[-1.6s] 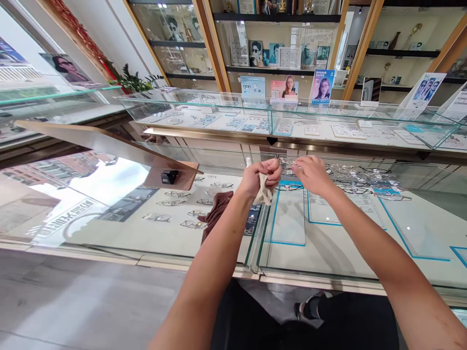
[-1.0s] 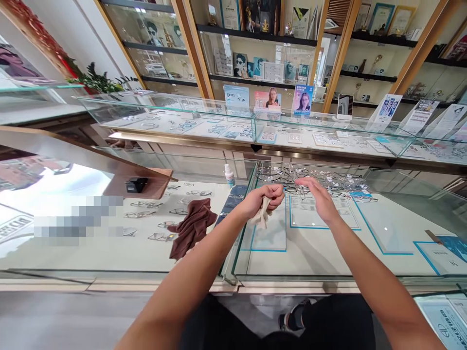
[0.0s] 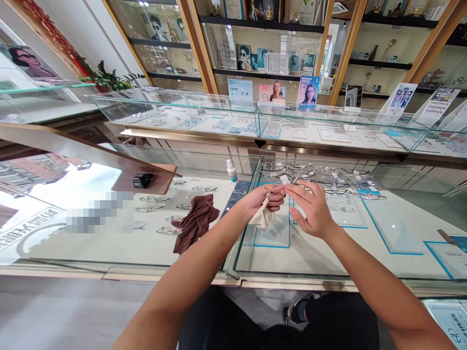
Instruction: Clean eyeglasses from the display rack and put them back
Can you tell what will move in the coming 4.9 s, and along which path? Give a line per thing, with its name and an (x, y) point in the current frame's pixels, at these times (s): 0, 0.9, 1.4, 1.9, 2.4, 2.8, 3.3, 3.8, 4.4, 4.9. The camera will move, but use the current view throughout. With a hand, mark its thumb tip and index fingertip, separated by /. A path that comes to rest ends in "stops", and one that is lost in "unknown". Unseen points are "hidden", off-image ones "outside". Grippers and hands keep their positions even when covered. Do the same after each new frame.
cream cleaning cloth: (262, 214) (267, 209) (260, 201) (269, 216) (271, 217) (272, 214) (271, 207) (247, 195) (224, 183) (231, 183)
thin-framed eyeglasses with tag: (287, 186) (296, 191) (302, 194) (299, 193) (297, 192) (293, 188) (294, 183) (296, 184) (328, 171) (331, 172)
left hand: (287, 186)/(277, 194) (288, 189)/(281, 193) (264, 166)/(265, 176) (292, 194)/(288, 195) (294, 197)/(287, 197) (289, 189)/(280, 193) (279, 176)/(273, 181) unknown
right hand: (289, 208)/(279, 192) (300, 189)/(302, 194) (304, 188)/(308, 192) (305, 186)/(306, 189) (304, 187)/(304, 191) (303, 188)/(301, 188) (301, 189)/(301, 188) (304, 186)/(305, 187) (329, 172)/(330, 172) (329, 171)/(331, 171)

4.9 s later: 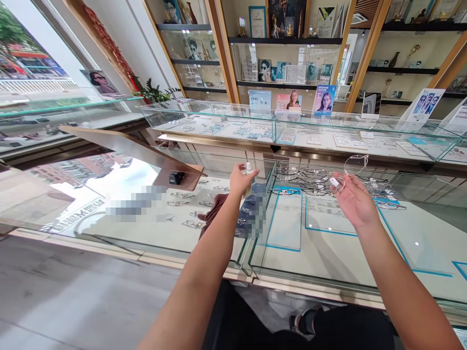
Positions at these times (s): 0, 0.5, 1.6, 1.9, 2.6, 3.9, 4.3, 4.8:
cream cleaning cloth: (248, 185) (254, 186) (277, 217) (279, 217) hidden hidden (283, 220) (272, 205)
thin-framed eyeglasses with tag: (345, 178) (341, 178) (330, 187) (325, 191) (318, 197) (314, 204) (316, 200) (321, 195)
small white spray bottle: (248, 171) (248, 164) (284, 186) (285, 186) (292, 190) (294, 197) (297, 202) (281, 184)
left hand: (257, 170)/(246, 166) (259, 165)/(255, 168) (292, 199)/(283, 200) (295, 202)/(284, 200) (288, 172)/(294, 197) (300, 183)/(288, 209) (304, 192)/(290, 217) (286, 175)/(283, 185)
right hand: (344, 177)/(345, 177) (340, 179)/(342, 178) (327, 189)/(325, 189) (321, 192)/(320, 193) (312, 195)/(312, 198) (309, 202)/(310, 205) (314, 195)/(314, 199) (322, 188)/(322, 192)

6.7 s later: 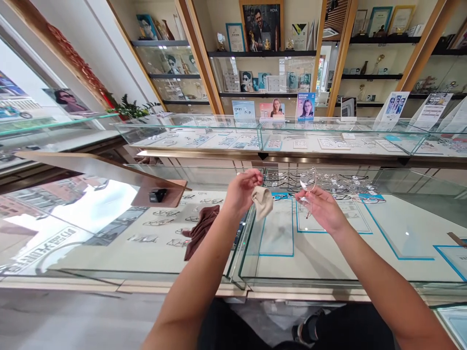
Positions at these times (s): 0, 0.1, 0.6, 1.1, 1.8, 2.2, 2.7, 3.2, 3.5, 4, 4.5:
cream cleaning cloth: (262, 201) (271, 207) (279, 209) (286, 230) (288, 214) (288, 203) (301, 218) (296, 223) (295, 211) (297, 205) (301, 211)
thin-framed eyeglasses with tag: (304, 193) (306, 199) (300, 213) (309, 211) (318, 195) (318, 194) (314, 202) (310, 205) (310, 196) (303, 199) (304, 199)
left hand: (252, 172)/(255, 174) (262, 179)/(264, 178) (270, 181)/(271, 183) (298, 224)/(296, 222) (287, 202)/(291, 200) (288, 200)/(287, 191) (292, 204)/(293, 206) (299, 207)/(292, 211) (295, 198)/(284, 203) (299, 205)/(300, 210) (307, 210)/(298, 210)
right hand: (308, 195)/(306, 195) (306, 200)/(302, 200) (299, 216)/(298, 216) (313, 210)/(311, 213) (318, 187)/(316, 191) (319, 186)/(318, 188) (318, 199)/(316, 201) (312, 199)/(308, 200) (312, 188)/(311, 191) (305, 191)/(305, 193) (301, 193)/(304, 196)

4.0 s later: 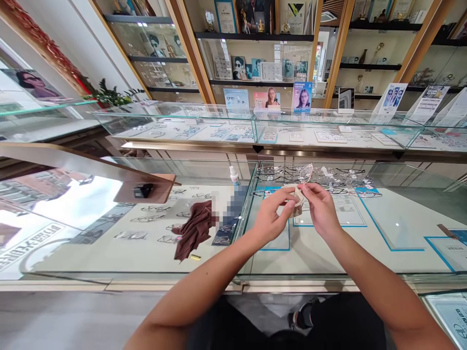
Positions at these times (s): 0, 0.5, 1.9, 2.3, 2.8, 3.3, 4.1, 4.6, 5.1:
cream cleaning cloth: (293, 200) (298, 206) (295, 209) (294, 212) (289, 210) (285, 205) (283, 208) (286, 214) (289, 212)
thin-framed eyeglasses with tag: (300, 193) (300, 194) (301, 189) (301, 190) (297, 191) (291, 189) (292, 195) (292, 198) (295, 199)
left hand: (295, 201)/(297, 205) (304, 206)/(294, 205) (301, 202)/(292, 195) (300, 201)/(297, 202) (297, 200)/(295, 196) (289, 194)/(289, 188) (290, 200)/(280, 187) (294, 204)/(284, 193) (297, 201)/(293, 210)
right hand: (301, 186)/(302, 187) (298, 188)/(301, 190) (301, 187)/(302, 190) (302, 188)/(301, 190) (300, 188)/(299, 188) (293, 194)/(297, 196) (297, 190)/(297, 190) (296, 193)/(299, 194) (298, 192)/(301, 192)

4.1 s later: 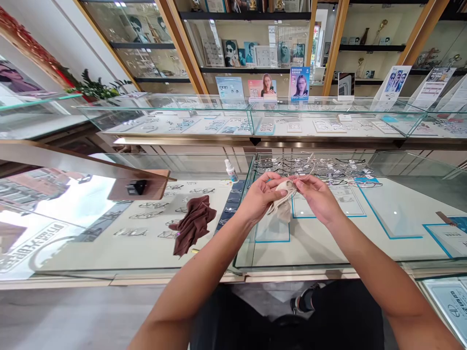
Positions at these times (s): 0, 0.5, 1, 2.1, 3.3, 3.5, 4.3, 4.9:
left hand: (289, 192)/(278, 179) (293, 196)/(283, 186) (296, 194)/(293, 202) (300, 203)/(298, 201) (289, 187)/(288, 186) (294, 190)/(291, 189) (296, 189)/(294, 198) (293, 186)/(289, 199)
right hand: (296, 182)/(296, 182) (295, 185)/(298, 186) (296, 184)/(300, 184) (294, 186)/(298, 188) (290, 191)/(295, 204) (299, 180)/(296, 191) (295, 183)/(291, 185) (293, 185)/(294, 190)

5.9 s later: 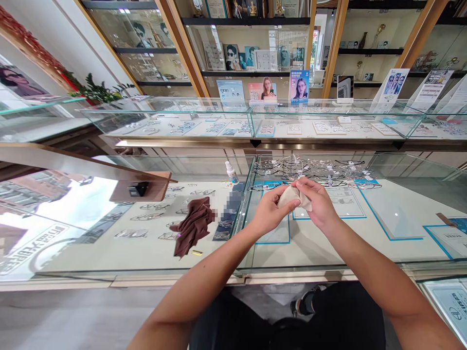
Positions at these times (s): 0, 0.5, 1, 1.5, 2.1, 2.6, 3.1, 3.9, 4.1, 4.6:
cream cleaning cloth: (293, 198) (291, 202) (278, 189) (281, 190) (277, 192) (282, 192) (277, 198) (279, 198) (282, 195) (277, 198)
thin-framed eyeglasses with tag: (297, 189) (293, 190) (295, 192) (292, 198) (288, 201) (289, 199) (283, 199) (286, 205) (288, 200) (283, 203)
left hand: (303, 200)/(297, 197) (292, 186)/(288, 200) (271, 171)/(282, 184) (281, 178)/(282, 191) (290, 186)/(282, 193) (288, 190)/(286, 186) (281, 178)/(277, 192) (278, 176)/(277, 193) (285, 184)/(285, 188) (276, 175)/(275, 191)
right hand: (295, 182)/(294, 186) (293, 184)/(293, 188) (293, 186)/(294, 192) (286, 193)/(288, 199) (280, 200)/(281, 205) (288, 194)/(288, 199) (283, 199)/(283, 204) (283, 201)/(282, 204) (287, 196)/(287, 200) (279, 200)/(283, 203)

